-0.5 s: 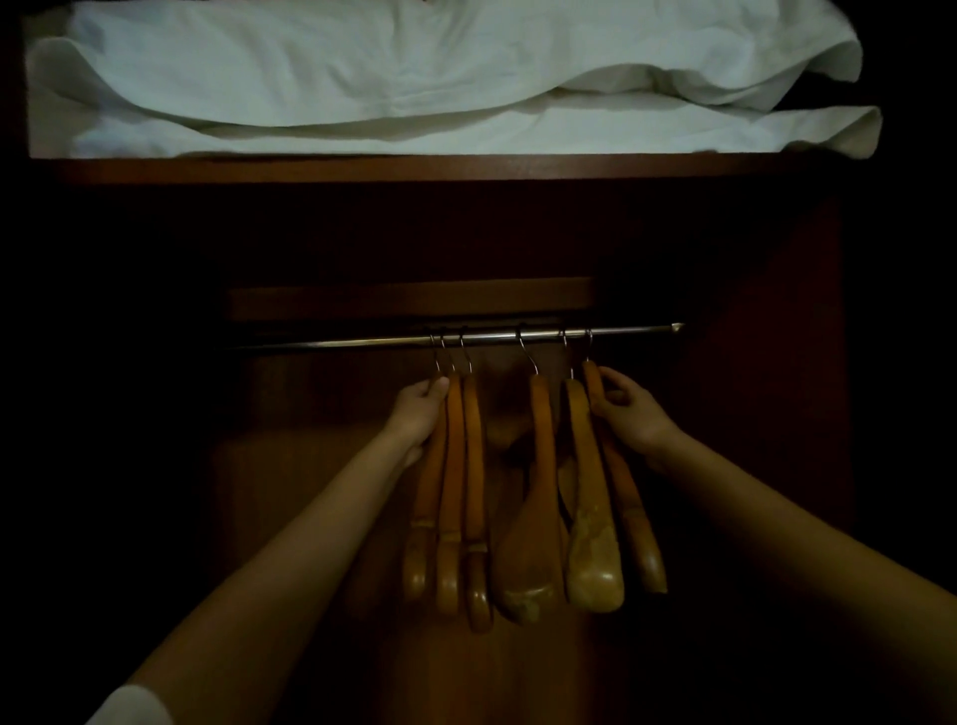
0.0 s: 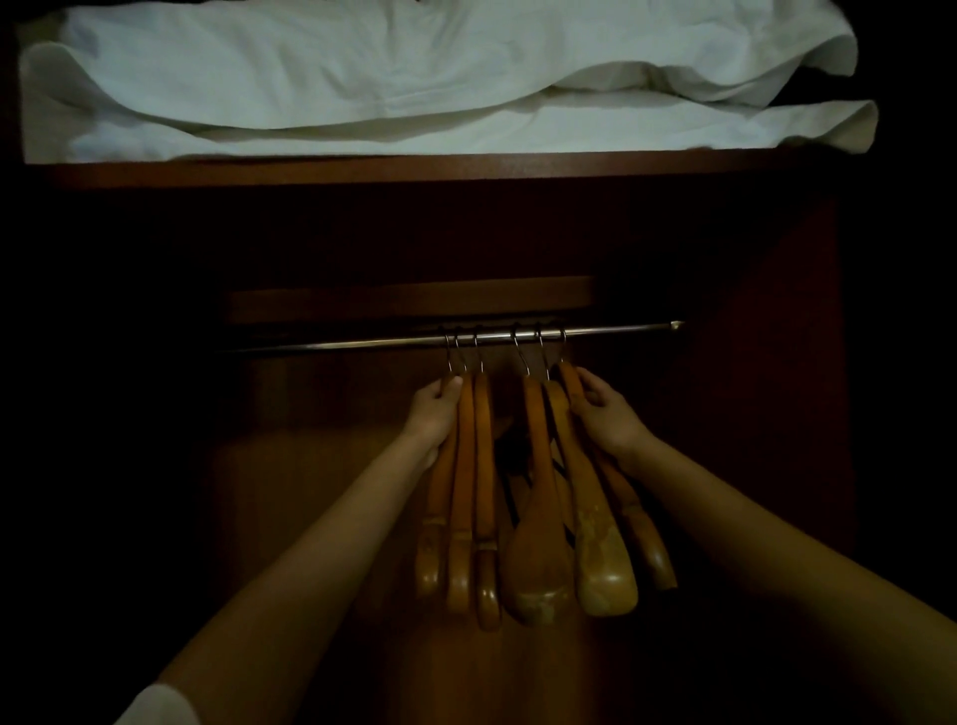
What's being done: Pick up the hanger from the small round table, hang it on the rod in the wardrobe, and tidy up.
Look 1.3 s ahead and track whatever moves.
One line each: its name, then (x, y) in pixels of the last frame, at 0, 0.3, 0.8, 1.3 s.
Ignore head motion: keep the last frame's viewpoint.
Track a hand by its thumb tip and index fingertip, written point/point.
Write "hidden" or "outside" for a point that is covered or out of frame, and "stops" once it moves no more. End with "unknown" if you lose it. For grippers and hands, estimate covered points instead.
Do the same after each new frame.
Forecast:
bunch of three slim wooden hangers: (461, 493) (462, 493) (517, 489) (546, 485)
bunch of wide wooden hangers: (583, 501) (583, 501) (633, 495) (663, 495)
left hand: (459, 380)/(467, 384) (488, 405)/(473, 403) (533, 402)/(517, 399) (559, 398)/(535, 396)
right hand: (571, 390)/(575, 366) (546, 409)/(567, 383) (578, 412)/(602, 375) (601, 409)/(628, 375)

